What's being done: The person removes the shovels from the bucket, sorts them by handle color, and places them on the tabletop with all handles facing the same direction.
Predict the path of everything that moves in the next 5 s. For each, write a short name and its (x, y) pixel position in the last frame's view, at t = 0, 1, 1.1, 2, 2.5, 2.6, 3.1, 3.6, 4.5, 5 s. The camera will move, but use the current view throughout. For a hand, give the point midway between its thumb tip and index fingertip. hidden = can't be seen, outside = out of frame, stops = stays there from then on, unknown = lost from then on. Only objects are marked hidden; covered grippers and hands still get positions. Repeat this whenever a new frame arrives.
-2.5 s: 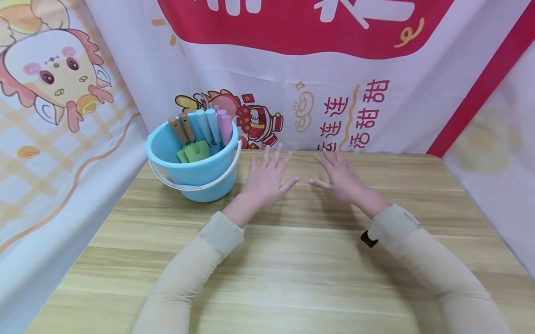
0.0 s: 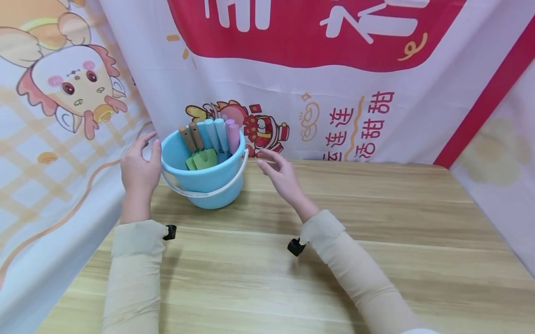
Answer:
light blue bucket with white handle: (205, 168) (204, 167) (204, 167) (207, 168) (212, 169) (213, 169) (216, 170) (219, 171) (226, 173) (231, 175)
left hand: (153, 135) (155, 145) (155, 144) (159, 145) (164, 146) (164, 146) (168, 148) (172, 149) (178, 151) (183, 152)
right hand: (255, 155) (242, 154) (242, 154) (244, 156) (249, 157) (250, 157) (254, 158) (258, 159) (266, 163) (271, 164)

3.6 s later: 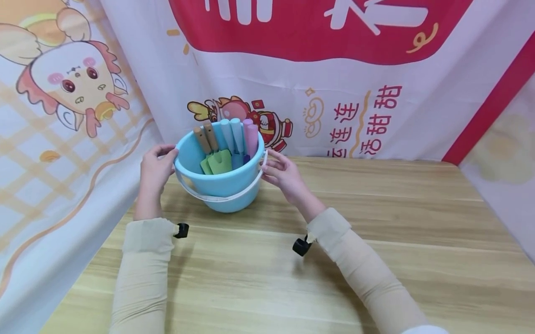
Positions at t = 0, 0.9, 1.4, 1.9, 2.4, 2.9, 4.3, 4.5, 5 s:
light blue bucket with white handle: (221, 170) (228, 172) (232, 174) (238, 174) (243, 176) (248, 177) (262, 181) (264, 182) (268, 183)
left hand: (172, 147) (179, 149) (184, 150) (188, 152) (193, 153) (198, 154) (212, 156) (214, 157) (217, 158)
right hand: (261, 157) (269, 161) (274, 162) (279, 164) (285, 166) (290, 168) (305, 176) (307, 176) (311, 178)

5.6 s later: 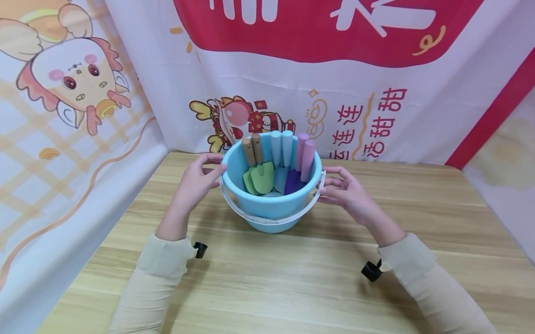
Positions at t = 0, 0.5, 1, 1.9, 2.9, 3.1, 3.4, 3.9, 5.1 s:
left hand: (221, 160) (222, 160) (221, 155) (232, 155) (231, 155) unknown
right hand: (316, 180) (319, 178) (328, 169) (313, 147) (304, 148) (303, 149) (299, 151) (297, 152) (302, 131)

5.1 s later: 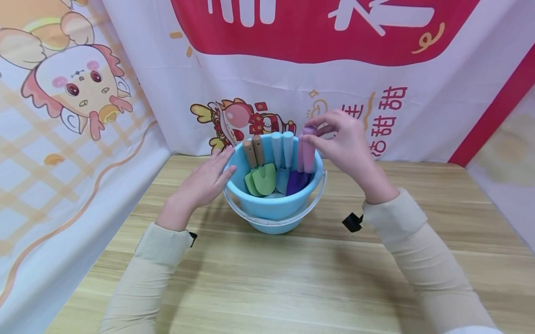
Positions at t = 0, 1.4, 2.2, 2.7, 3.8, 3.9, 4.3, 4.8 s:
purple shovel with pink handle: (308, 169) (324, 140) (343, 137) (371, 136) (406, 142) (406, 143) (404, 149) (404, 157)
right hand: (301, 132) (340, 98) (381, 94) (421, 95) (460, 117) (460, 120) (456, 129) (448, 141)

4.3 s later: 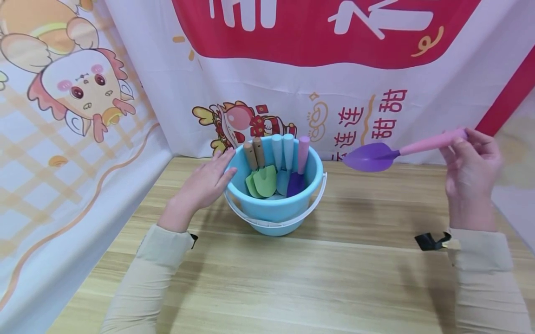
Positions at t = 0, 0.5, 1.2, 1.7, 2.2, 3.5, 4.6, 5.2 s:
purple shovel with pink handle: (404, 151) (405, 159) (399, 165) (390, 170) (384, 175) (371, 180) stops
right hand: (455, 131) (448, 143) (440, 155) (427, 159) (416, 164) (400, 168) (398, 177) (396, 179)

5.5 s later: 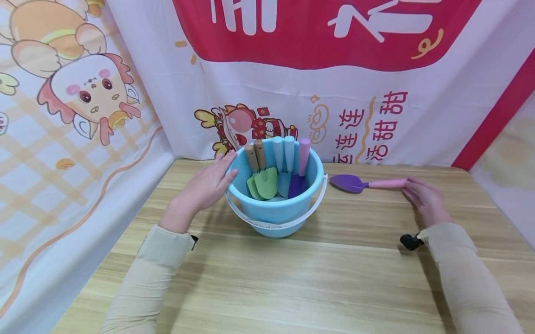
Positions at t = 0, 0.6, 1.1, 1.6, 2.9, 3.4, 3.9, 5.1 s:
right hand: (400, 181) (412, 173) (405, 162) (385, 160) (332, 149) (314, 148) (306, 145) (294, 147)

